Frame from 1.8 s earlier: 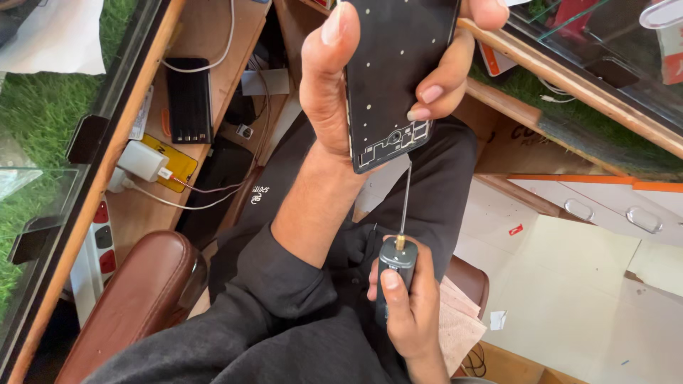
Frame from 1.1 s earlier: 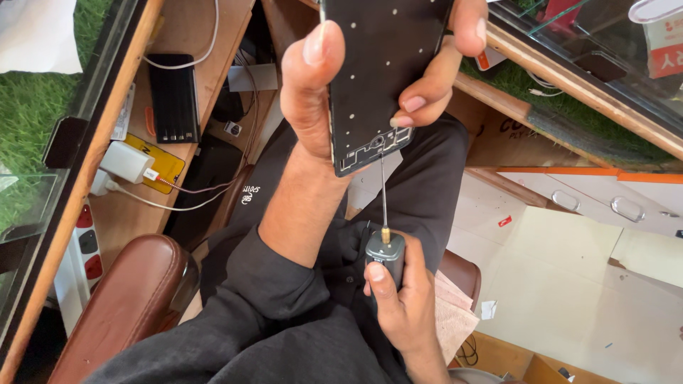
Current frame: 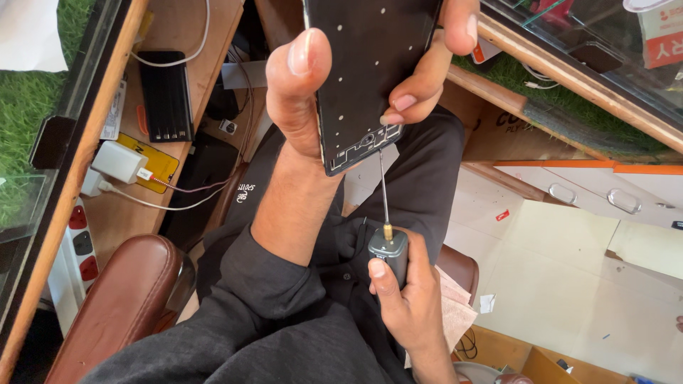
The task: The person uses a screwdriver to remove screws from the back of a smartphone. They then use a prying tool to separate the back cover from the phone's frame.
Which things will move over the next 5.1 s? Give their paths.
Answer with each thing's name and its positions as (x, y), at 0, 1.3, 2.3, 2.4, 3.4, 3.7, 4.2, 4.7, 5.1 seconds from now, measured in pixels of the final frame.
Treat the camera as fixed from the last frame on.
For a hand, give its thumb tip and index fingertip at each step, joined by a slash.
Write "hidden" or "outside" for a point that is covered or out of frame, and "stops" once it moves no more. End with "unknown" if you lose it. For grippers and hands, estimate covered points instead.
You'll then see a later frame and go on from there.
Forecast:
black smartphone frame: (368, 64) (366, 64) (375, 63) (375, 63) (369, 66) (367, 63) (358, 52) (329, 46) (328, 38)
gray electric screwdriver tool: (387, 251) (387, 253) (401, 246) (400, 246) (391, 253) (383, 258) (372, 262) (367, 265) (363, 264)
left hand: (297, 48)/(440, 12) (295, 45)/(439, 20) (302, 52)/(451, 21) (304, 51)/(447, 28) (297, 50)/(443, 33) (296, 45)/(442, 34) (288, 40)/(439, 18) (235, 16)/outside (220, 15)/outside
right hand: (374, 258)/(383, 238) (372, 263)/(382, 242) (384, 255)/(403, 232) (383, 256)/(403, 233) (375, 264)/(391, 238) (366, 270)/(382, 244) (355, 276)/(371, 247) (348, 280)/(367, 248) (342, 279)/(363, 247)

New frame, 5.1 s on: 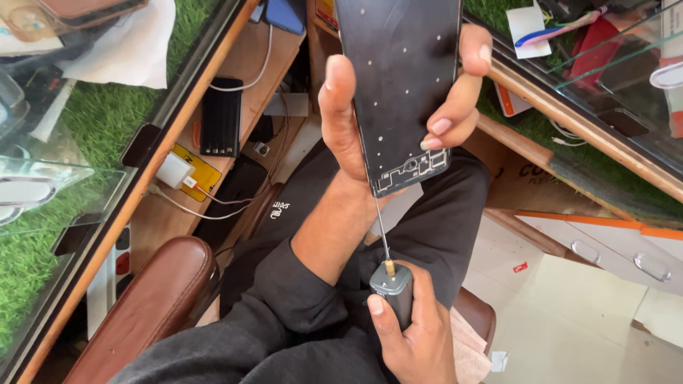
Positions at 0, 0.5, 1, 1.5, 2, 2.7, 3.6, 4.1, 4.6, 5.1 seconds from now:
black smartphone frame: (404, 85) (393, 69) (380, 76) (375, 76) (382, 79) (384, 74) (389, 81) (385, 77) (396, 86) (399, 86)
gray electric screwdriver tool: (392, 284) (383, 266) (377, 266) (380, 277) (378, 269) (383, 269) (377, 244) (381, 251) (383, 242) (383, 236)
left hand: (321, 60)/(453, 38) (296, 45)/(458, 57) (289, 49)/(438, 43) (281, 52)/(432, 52) (290, 52)/(440, 56) (295, 45)/(439, 42) (302, 55)/(454, 76) (301, 48)/(447, 70) (310, 54)/(455, 72) (313, 58)/(454, 77)
right hand: (373, 295)/(393, 267) (366, 283)/(386, 249) (359, 279)/(379, 250) (361, 289)/(381, 260) (359, 284)/(380, 253) (364, 284)/(385, 254) (358, 261)/(381, 227) (363, 269)/(384, 231) (365, 259)/(387, 222) (365, 253)/(390, 216)

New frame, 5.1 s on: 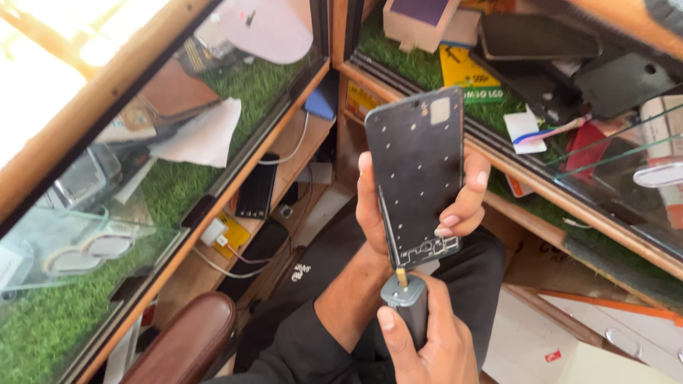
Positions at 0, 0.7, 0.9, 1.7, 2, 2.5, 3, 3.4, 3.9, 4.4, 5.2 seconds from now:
black smartphone frame: (419, 176) (416, 182) (417, 182) (431, 193) (440, 196) (442, 199) (446, 201) (447, 211) (455, 218) (457, 207) (467, 232)
gray electric screwdriver tool: (403, 293) (400, 292) (399, 291) (408, 286) (412, 281) (420, 279) (436, 276) (453, 279) (463, 280) (474, 286) (504, 279)
left hand: (353, 152)/(463, 172) (351, 155)/(465, 179) (350, 158)/(465, 179) (364, 170)/(478, 189) (373, 177)/(487, 184) (374, 184)/(488, 203) (378, 187)/(491, 207) (383, 198)/(500, 213) (393, 227)/(505, 219) (407, 190)/(507, 175) (460, 190)/(500, 187)
right hand: (388, 309)/(410, 274) (385, 307)/(405, 271) (385, 306)/(405, 267) (397, 305)/(414, 263) (403, 301)/(414, 263) (412, 299)/(408, 259) (433, 290)/(413, 271) (453, 295)/(429, 269) (464, 293)/(437, 267) (471, 298)/(452, 282) (490, 283)/(502, 270)

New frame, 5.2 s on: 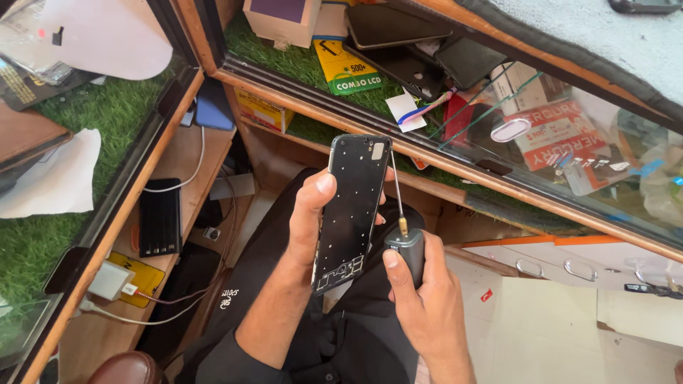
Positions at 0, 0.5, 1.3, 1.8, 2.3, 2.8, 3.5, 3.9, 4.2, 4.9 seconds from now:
black smartphone frame: (352, 211) (355, 212) (355, 213) (305, 239) (299, 252) (298, 251) (303, 246) (306, 239) stops
gray electric screwdriver tool: (404, 245) (406, 247) (410, 247) (421, 295) (413, 289) (411, 291) (396, 303) (385, 314) (399, 303) (396, 302)
left hand: (330, 173)/(377, 162) (333, 176)/(381, 164) (336, 182)/(390, 165) (339, 202)/(373, 192) (331, 208)/(372, 205) (333, 208)/(373, 196) (329, 208)/(371, 199) (328, 207)/(370, 198) (326, 205)/(369, 196) (329, 201)/(369, 193)
right hand: (390, 253)/(405, 238) (392, 253)/(401, 240) (396, 257)/(407, 241) (409, 306)/(427, 280) (402, 302)/(419, 275) (400, 305)/(417, 277) (387, 321)/(404, 288) (379, 332)/(391, 295) (389, 320)/(405, 286) (384, 320)/(403, 287)

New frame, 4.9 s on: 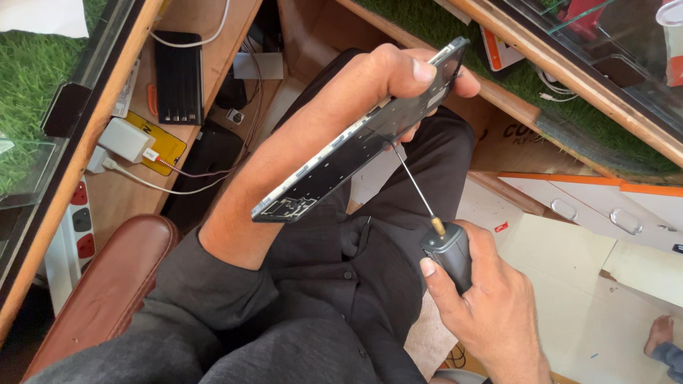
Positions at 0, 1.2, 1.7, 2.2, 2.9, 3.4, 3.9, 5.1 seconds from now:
black smartphone frame: (363, 141) (366, 139) (361, 138) (363, 133) (365, 133) (373, 127) (363, 120) (370, 113)
gray electric screwdriver tool: (444, 244) (439, 247) (431, 248) (421, 251) (425, 250) (410, 254) (426, 247) (415, 256)
left hand: (423, 83)/(467, 92) (421, 78)/(465, 92) (417, 69)/(461, 85) (410, 70)/(456, 86) (417, 60)/(459, 80) (413, 50)/(456, 75) (407, 30)/(455, 59) (437, 0)/(476, 27)
right hand: (427, 261)/(456, 229) (423, 263)/(450, 228) (415, 265)/(441, 230) (408, 270)/(434, 235) (410, 267)/(438, 232) (399, 272)/(423, 237) (408, 264)/(433, 230) (399, 274)/(425, 237)

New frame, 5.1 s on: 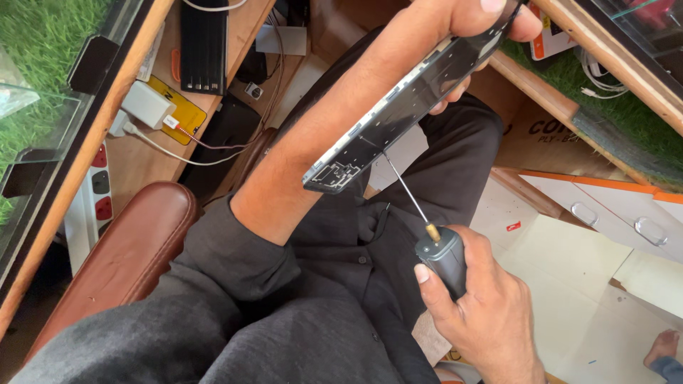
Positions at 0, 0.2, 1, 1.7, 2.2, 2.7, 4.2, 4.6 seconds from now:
black smartphone frame: (411, 96) (409, 97) (403, 94) (403, 92) (407, 91) (404, 84) (405, 81) (389, 64)
gray electric screwdriver tool: (440, 250) (437, 251) (424, 257) (425, 257) (426, 262) (421, 269) (380, 284) (366, 280)
left hand: outside/(540, 9) outside/(545, 4) outside/(529, 13) outside/(524, 11) outside/(523, 3) outside (452, 6)/(482, 1) outside
right hand: (422, 266)/(451, 231) (420, 269)/(449, 234) (411, 275)/(438, 239) (410, 274)/(439, 238) (410, 280)/(436, 242) (407, 287)/(428, 250) (366, 309)/(382, 260) (351, 304)/(364, 256)

